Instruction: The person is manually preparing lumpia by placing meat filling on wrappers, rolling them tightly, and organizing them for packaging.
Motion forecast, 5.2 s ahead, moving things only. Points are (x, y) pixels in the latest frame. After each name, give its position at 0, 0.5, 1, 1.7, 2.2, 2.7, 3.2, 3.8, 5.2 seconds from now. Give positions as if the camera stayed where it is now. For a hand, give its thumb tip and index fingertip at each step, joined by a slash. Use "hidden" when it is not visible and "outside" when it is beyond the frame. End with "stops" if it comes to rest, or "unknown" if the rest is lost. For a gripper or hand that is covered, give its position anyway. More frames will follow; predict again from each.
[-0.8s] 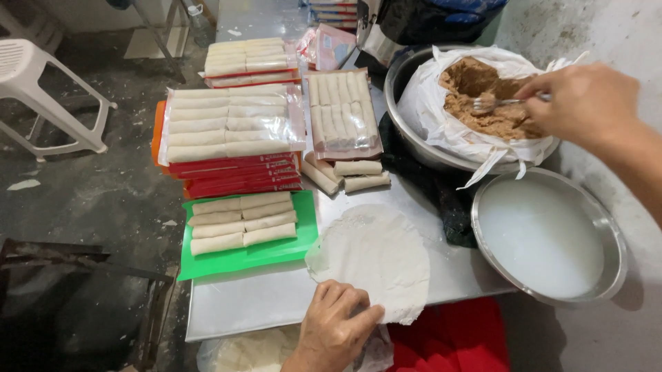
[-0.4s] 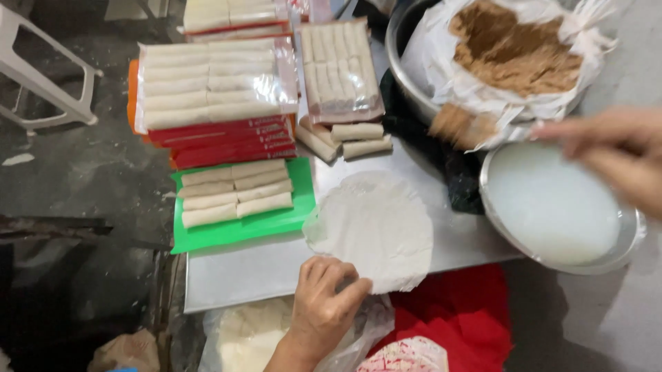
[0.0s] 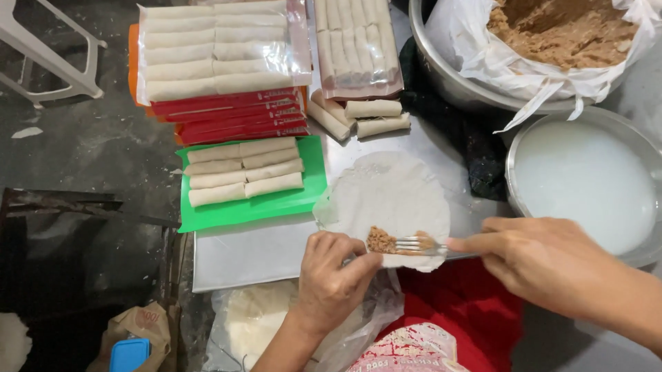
metal fork: (434, 245) (410, 242) (411, 241) (414, 244) (406, 243) (408, 222) (588, 40) (575, 39) (575, 39)
white lumpia wrapper: (385, 211) (383, 215) (383, 215) (382, 216) (381, 215) (381, 215) (386, 209) (381, 199) (365, 196)
left hand: (376, 253)/(376, 260) (369, 261)/(373, 270) (369, 261)/(372, 269) (369, 262)/(372, 269) (369, 263)/(372, 267) (369, 261)/(371, 269) (390, 244)/(374, 244) (386, 235)/(379, 233) (322, 245)/(332, 242)
right hand: (487, 259)/(449, 244) (456, 253)/(423, 240) (464, 251)/(433, 239) (468, 257)/(438, 238) (450, 254)/(423, 241) (456, 237)/(427, 220) (631, 46)/(598, 29) (387, 240)/(390, 240) (401, 232)/(363, 225)

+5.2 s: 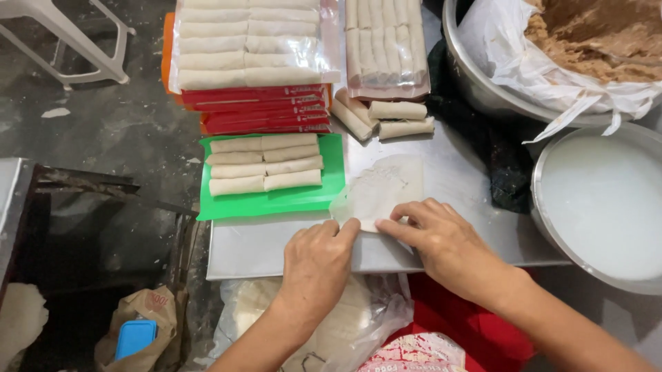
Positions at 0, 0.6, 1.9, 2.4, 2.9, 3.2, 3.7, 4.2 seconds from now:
white lumpia wrapper: (383, 196) (400, 195) (404, 180) (404, 164) (403, 152) (413, 213) (398, 220) (386, 181)
left hand: (335, 242)/(346, 239) (387, 231)/(401, 220) (375, 187)/(380, 192) (374, 170)/(380, 175) (381, 161)/(383, 145) (400, 213)/(394, 212) (347, 253)/(354, 236) (340, 251)/(342, 236)
right hand: (417, 235)/(379, 225) (414, 236)/(407, 205) (418, 189)/(411, 189) (419, 170)/(412, 168) (406, 167)/(409, 144) (426, 213)/(423, 207) (372, 227)/(370, 186) (368, 49)/(371, 76)

